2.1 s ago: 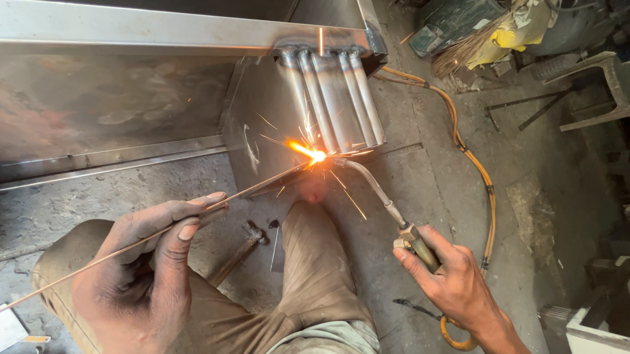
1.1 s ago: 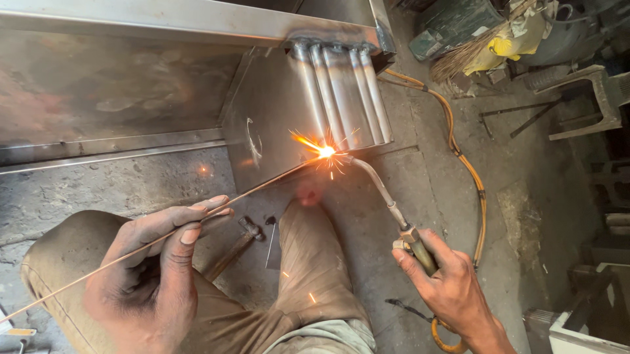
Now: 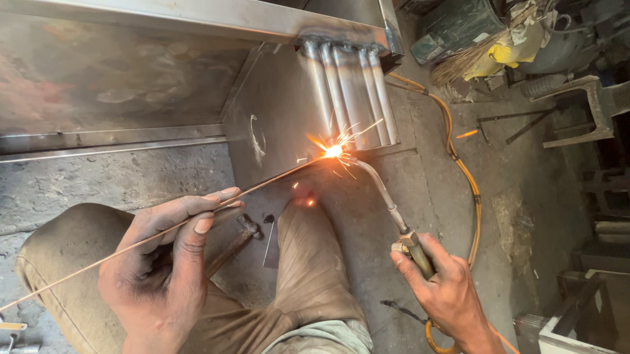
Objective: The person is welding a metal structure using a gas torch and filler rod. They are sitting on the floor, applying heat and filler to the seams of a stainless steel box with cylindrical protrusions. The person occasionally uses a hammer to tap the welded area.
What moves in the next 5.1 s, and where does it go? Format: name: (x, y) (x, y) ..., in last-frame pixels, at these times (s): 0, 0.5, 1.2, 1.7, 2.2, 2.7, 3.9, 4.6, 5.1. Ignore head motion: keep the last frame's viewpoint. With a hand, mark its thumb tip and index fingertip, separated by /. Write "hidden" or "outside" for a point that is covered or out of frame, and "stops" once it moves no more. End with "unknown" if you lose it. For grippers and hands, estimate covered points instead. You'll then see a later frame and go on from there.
left hand: (202, 215)/(205, 201) (204, 215)/(206, 201) (203, 216)/(205, 199) (205, 215)/(207, 198) (205, 213)/(208, 197) (212, 215)/(215, 198) (209, 215)/(210, 199) (217, 213)/(219, 197) (207, 215)/(209, 197)

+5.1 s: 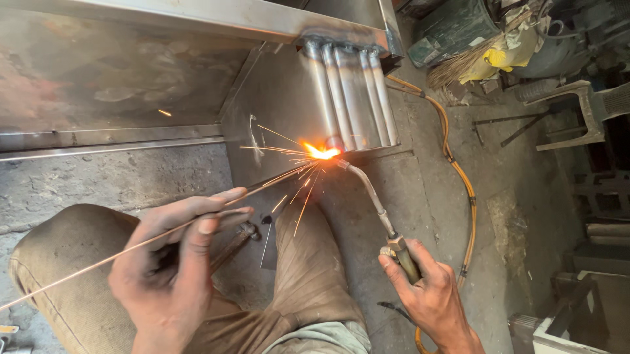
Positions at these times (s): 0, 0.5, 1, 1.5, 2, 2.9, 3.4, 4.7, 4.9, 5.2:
left hand: (208, 218)/(209, 199) (192, 209)/(197, 200) (191, 209)/(196, 204) (214, 190)/(213, 179) (245, 190)/(245, 185) (235, 201)/(238, 186) (229, 216)/(234, 200) (235, 215)/(234, 201) stops
right hand: (385, 261)/(393, 247) (397, 268)/(406, 252) (392, 271)/(400, 254) (363, 268)/(378, 254) (344, 257)/(355, 249) (354, 264)/(368, 251) (352, 266)/(366, 253) (354, 259)/(365, 246) stops

